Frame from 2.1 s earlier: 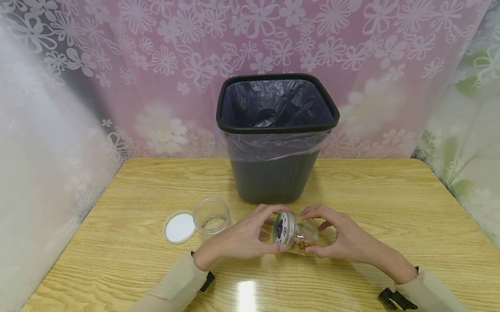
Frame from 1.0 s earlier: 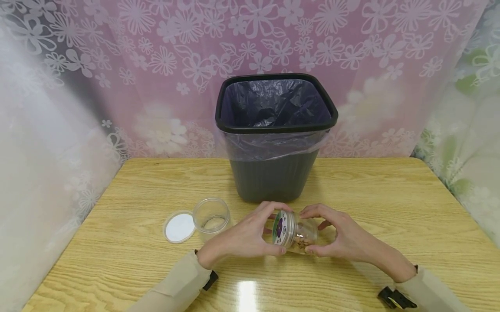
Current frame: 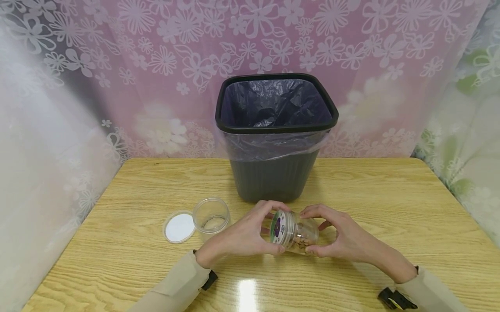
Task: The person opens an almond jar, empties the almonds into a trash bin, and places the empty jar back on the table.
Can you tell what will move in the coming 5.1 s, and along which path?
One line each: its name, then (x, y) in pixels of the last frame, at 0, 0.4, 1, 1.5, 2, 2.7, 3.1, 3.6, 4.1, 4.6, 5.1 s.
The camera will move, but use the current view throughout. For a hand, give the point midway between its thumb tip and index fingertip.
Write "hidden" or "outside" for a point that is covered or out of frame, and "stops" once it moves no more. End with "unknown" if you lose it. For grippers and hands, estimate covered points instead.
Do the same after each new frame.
clear plastic almond jar: (303, 234) (301, 233) (302, 231) (311, 230) (327, 225) (335, 219) (336, 217) (340, 214) (342, 210) (349, 206) (357, 197)
jar lid with purple and green label: (280, 229) (275, 228) (270, 231) (271, 233) (275, 236) (278, 237) stops
left hand: (292, 229) (287, 229) (280, 230) (284, 233) (285, 234) (285, 234) (287, 231) (282, 228) (278, 223) (274, 212) (263, 195)
right hand: (308, 232) (309, 232) (309, 226) (316, 225) (333, 222) (343, 216) (345, 216) (350, 213) (354, 210) (362, 206) (373, 199)

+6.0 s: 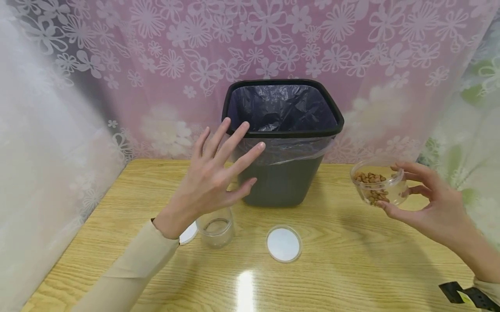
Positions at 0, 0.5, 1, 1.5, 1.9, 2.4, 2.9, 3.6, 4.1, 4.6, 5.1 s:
clear plastic almond jar: (379, 182) (386, 163) (395, 140) (391, 121) (387, 103) (366, 89) (345, 77) (336, 76) stops
left hand: (263, 163) (276, 150) (282, 145) (284, 143) (288, 146) stops
right hand: (393, 185) (398, 164) (414, 143) (408, 124) (400, 109) (370, 98) (350, 93) (339, 91) (336, 93) stops

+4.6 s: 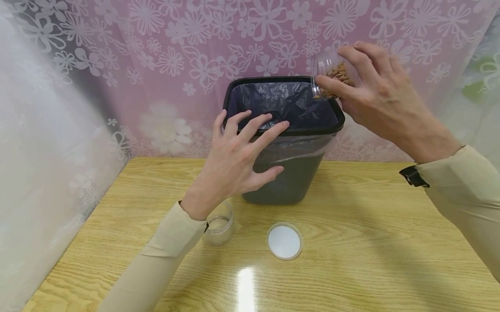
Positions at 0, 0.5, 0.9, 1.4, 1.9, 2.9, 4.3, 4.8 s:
clear plastic almond jar: (334, 73) (335, 73) (335, 72) (335, 72) (334, 72) (332, 72) (318, 81) (316, 83)

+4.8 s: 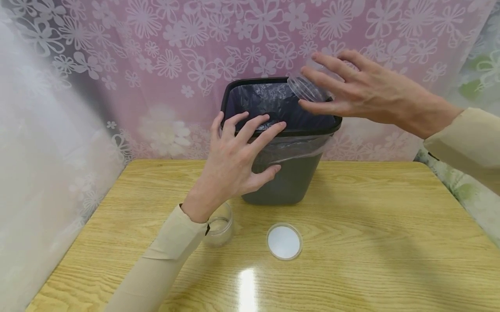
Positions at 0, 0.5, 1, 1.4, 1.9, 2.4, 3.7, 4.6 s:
clear plastic almond jar: (312, 83) (308, 86) (312, 83) (310, 86) (320, 81) (331, 81) (360, 88) (379, 118)
right hand: (330, 96) (328, 99) (328, 97) (325, 99) (328, 95) (338, 93) (373, 103) (395, 132)

